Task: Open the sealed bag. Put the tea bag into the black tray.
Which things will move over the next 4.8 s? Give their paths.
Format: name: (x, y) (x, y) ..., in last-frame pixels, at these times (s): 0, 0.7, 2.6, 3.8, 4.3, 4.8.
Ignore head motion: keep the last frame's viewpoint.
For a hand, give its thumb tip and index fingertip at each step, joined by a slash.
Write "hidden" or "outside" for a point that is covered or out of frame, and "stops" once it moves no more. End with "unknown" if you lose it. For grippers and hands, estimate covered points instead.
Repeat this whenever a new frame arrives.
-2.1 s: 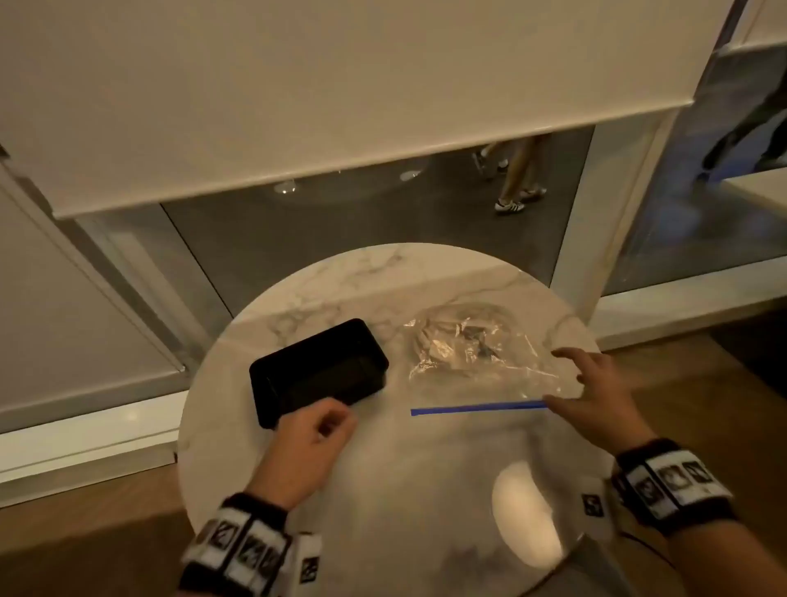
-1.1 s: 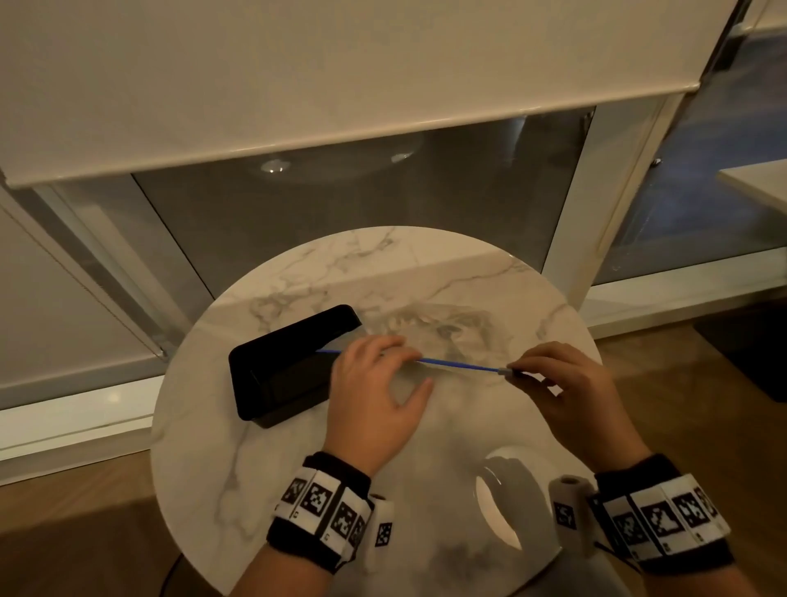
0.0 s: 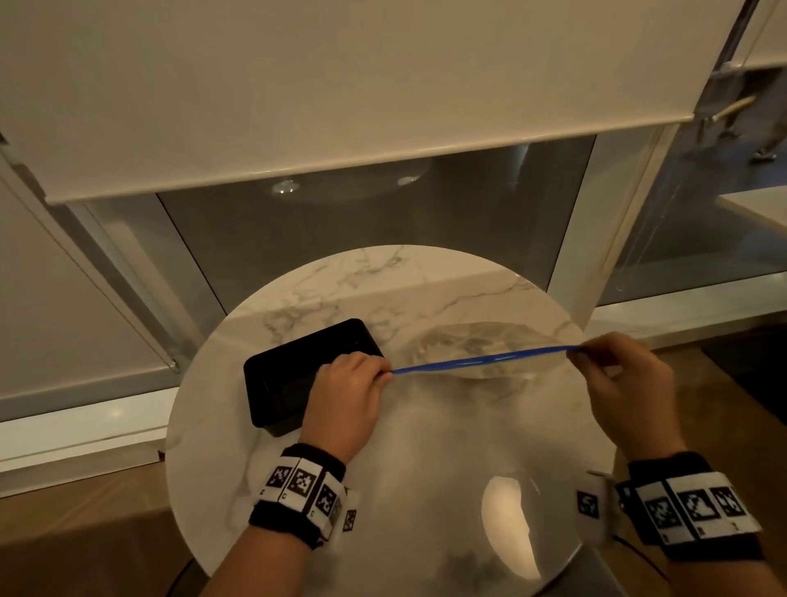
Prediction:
clear zip bag with blue seal: (482, 352) (486, 369) (470, 329) (467, 330) (466, 336) (472, 337)
black plastic tray: (305, 373) (305, 373) (305, 373) (305, 373) (305, 373) (326, 377)
white tea bag: hidden hidden hidden hidden (448, 373) (412, 385)
left hand: (389, 375)/(392, 373) (442, 413)/(446, 400) (438, 385)/(437, 350) (437, 378)/(441, 347) (414, 383)/(427, 360) (355, 397)/(366, 385)
right hand: (572, 358)/(578, 348) (501, 412)/(488, 403) (457, 338)/(467, 340) (455, 343)/(464, 338) (452, 365)/(448, 360) (416, 384)/(407, 377)

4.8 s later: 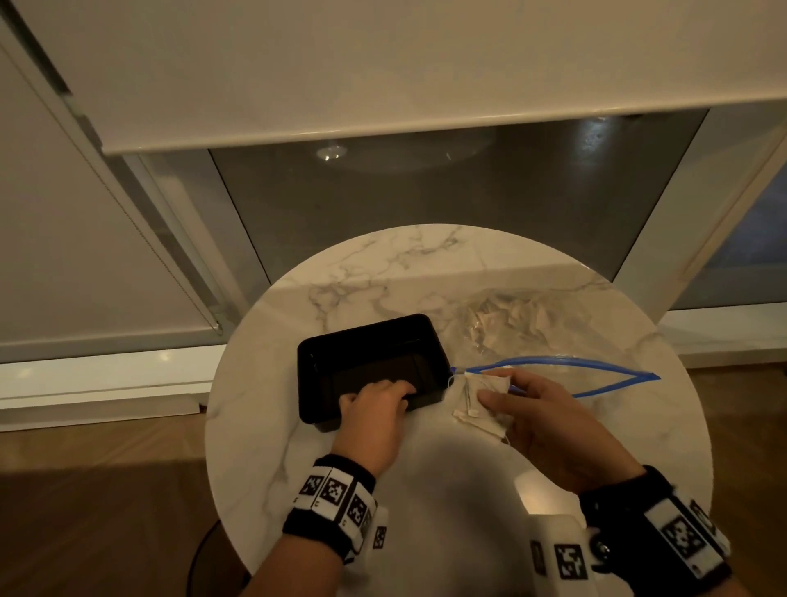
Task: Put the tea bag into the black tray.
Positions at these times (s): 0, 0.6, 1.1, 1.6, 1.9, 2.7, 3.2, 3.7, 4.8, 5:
black plastic tray: (374, 368) (390, 383) stops
white tea bag: (481, 399) (433, 401) (386, 378) (344, 367) (340, 371) (338, 367) (320, 368) (320, 368) (320, 368) hidden
white tea bag: hidden hidden (353, 406) (279, 394) (289, 402) (292, 405) (289, 388) (351, 378) (336, 363) (326, 375)
white tea bag: hidden hidden hidden hidden hidden hidden hidden (348, 412) (287, 422) (277, 428)
left hand: (405, 395)/(417, 383) (394, 388)/(410, 382) (369, 399)/(372, 385) (284, 391)/(290, 383) (295, 397)/(302, 388) (300, 397)/(306, 392) (297, 382)/(306, 377) (353, 385)/(353, 389) (271, 404)/(277, 407) (300, 397)/(302, 412)
right hand: (484, 398)/(472, 385) (435, 390)/(432, 379) (391, 364)/(382, 366) (357, 362)/(353, 358) (358, 368)/(349, 367) (352, 363)/(357, 362) (337, 351)/(338, 358) (369, 378)/(370, 380) (353, 366)/(358, 363) (351, 384)/(351, 378)

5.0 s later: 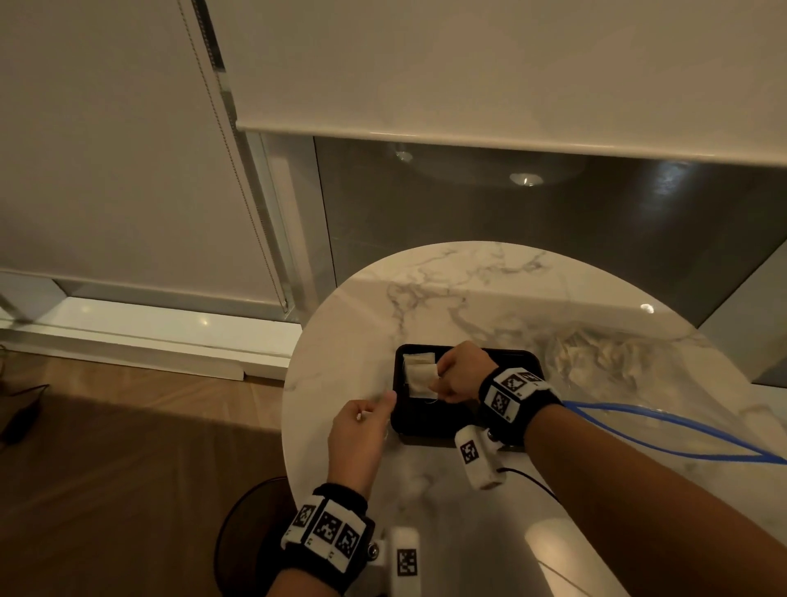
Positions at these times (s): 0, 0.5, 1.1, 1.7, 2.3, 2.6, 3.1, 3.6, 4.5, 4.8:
white tea bag: (363, 415) (368, 411) (370, 411) (370, 411) (375, 397) (415, 383) (435, 369) (417, 376) (411, 364) (411, 364)
left hand: (390, 390)/(386, 405) (395, 400)/(390, 404) (394, 400)/(390, 405) (394, 400)/(389, 405) (358, 388)/(376, 393) (406, 373)/(414, 368) (391, 396)/(382, 388) (393, 399)/(389, 397) stops
right hand: (430, 388)/(434, 383) (421, 385)/(432, 382) (431, 379)/(445, 375) (428, 378)/(441, 376) (424, 342)/(422, 360) (418, 375)/(414, 366) (445, 369)/(440, 363) (425, 379)/(425, 370) (415, 396)/(406, 396) (415, 388)/(408, 392)

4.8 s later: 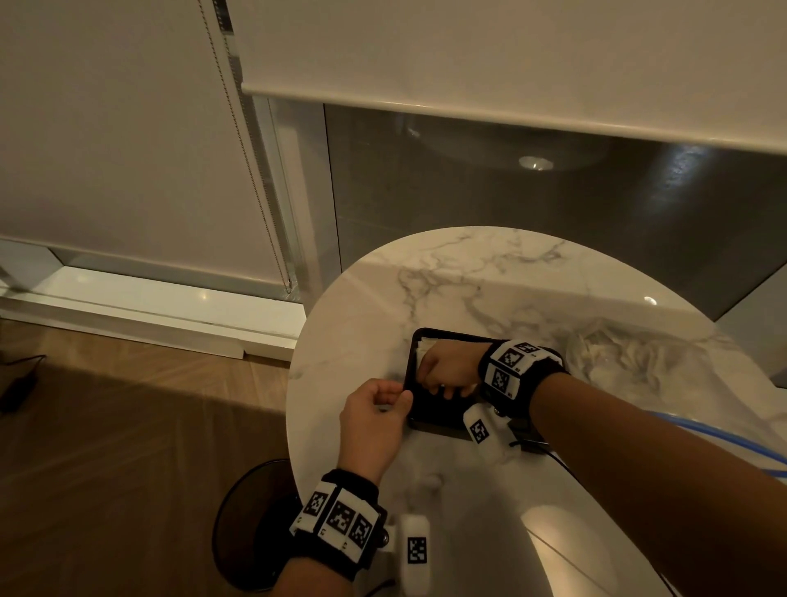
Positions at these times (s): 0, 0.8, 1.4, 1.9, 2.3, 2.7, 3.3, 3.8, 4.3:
white tea bag: hidden hidden hidden hidden hidden hidden (743, 456) (677, 439) (611, 459)
white tea bag: hidden hidden hidden hidden hidden hidden hidden (710, 492) (590, 465)
white tea bag: hidden hidden hidden hidden hidden hidden hidden (615, 453) (569, 462)
left hand: (408, 393)/(405, 391) (464, 382)/(468, 386) (652, 444)/(653, 424) (657, 430)/(688, 405) (648, 440)/(681, 414) (644, 442)/(677, 410) (664, 441)/(702, 423) (624, 437)/(641, 438) (575, 446)/(580, 435)
right hand: (428, 381)/(420, 385) (584, 408)/(574, 400) (681, 462)/(650, 442) (658, 436)/(645, 413) (621, 420)/(611, 419) (632, 405)/(640, 422) (736, 455)/(722, 451) (685, 441)/(659, 426) (596, 461)/(590, 455)

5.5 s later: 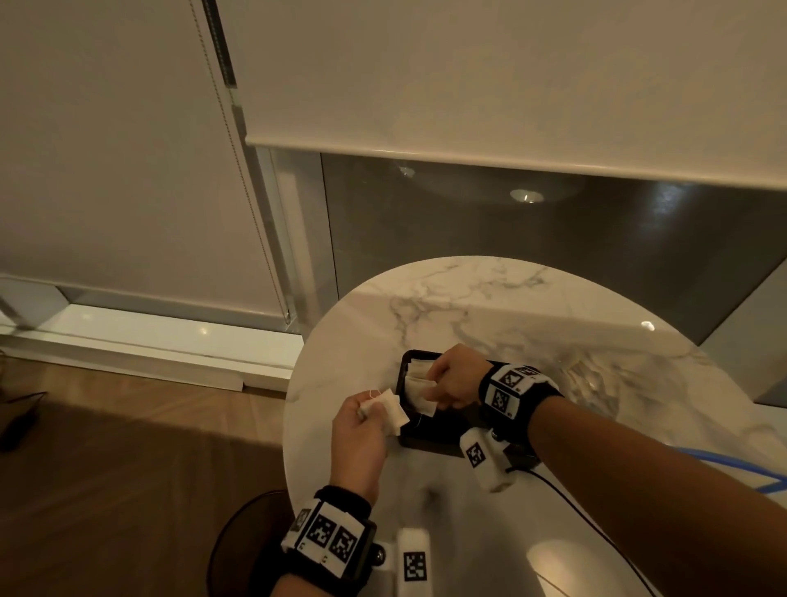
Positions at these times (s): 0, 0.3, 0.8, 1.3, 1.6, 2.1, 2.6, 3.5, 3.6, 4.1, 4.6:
white tea bag: (389, 410) (388, 411) (390, 415) (385, 414) (397, 405) (465, 390) (496, 406) (427, 398) (427, 400) (419, 398) (419, 396)
white tea bag: (385, 414) (384, 415) (385, 418) (382, 417) (394, 412) (451, 399) (448, 406) (420, 431) (420, 431) (414, 428) (415, 427)
left hand: (376, 402)/(379, 389) (376, 404)/(382, 392) (378, 405)/(383, 394) (373, 404)/(377, 393) (392, 400)/(386, 390) (449, 392)/(460, 388) (443, 394)/(455, 394) (414, 420)/(417, 426) stops
right hand: (426, 396)/(428, 387) (425, 400)/(428, 389) (436, 390)/(434, 384) (432, 356)/(433, 356) (447, 367)/(449, 379) (481, 411)/(478, 409) (502, 405)/(498, 399) (442, 411)/(442, 410) (438, 417)/(437, 410) (438, 411)/(433, 406) (434, 408)/(432, 401)

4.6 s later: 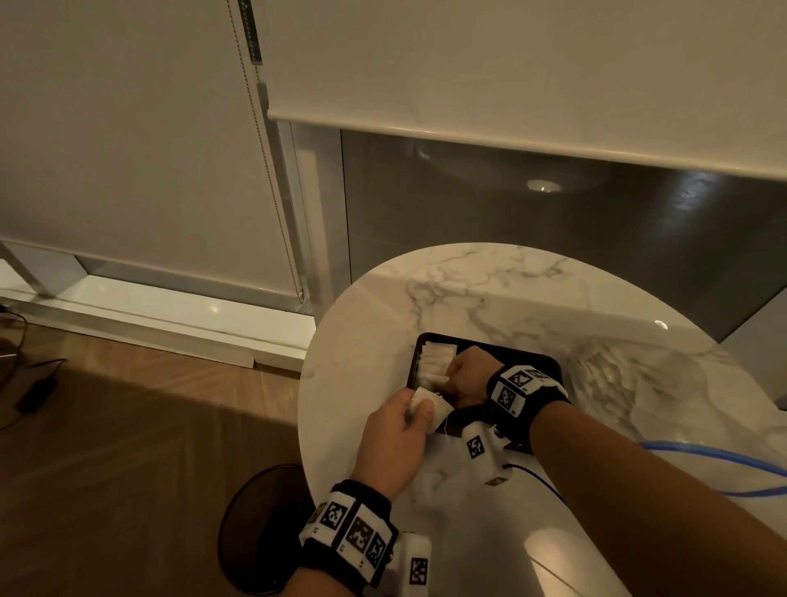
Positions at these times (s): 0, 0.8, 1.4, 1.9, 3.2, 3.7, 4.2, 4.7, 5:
clear zip bag with blue seal: (654, 407) (654, 407) (654, 407) (654, 407) (654, 407) (651, 405) (643, 414) (655, 400) (638, 397)
white tea bag: (430, 407) (440, 395) (445, 398) (433, 396) hidden (452, 405) stops
left hand: (428, 399)/(429, 410) (435, 386)/(440, 385) (407, 402)/(399, 386) (409, 402)/(402, 386) (478, 401)/(480, 396) (679, 488)/(675, 460) (658, 422)/(678, 388) (632, 459)/(686, 416) (625, 464)/(671, 416)
right hand: (447, 391)/(446, 384) (446, 402)/(445, 397) (455, 398)/(457, 399) (439, 404)/(445, 397) (539, 400)/(540, 392) (725, 500)/(692, 470) (696, 497)/(678, 494) (656, 405)/(668, 420) (668, 387)/(653, 391)

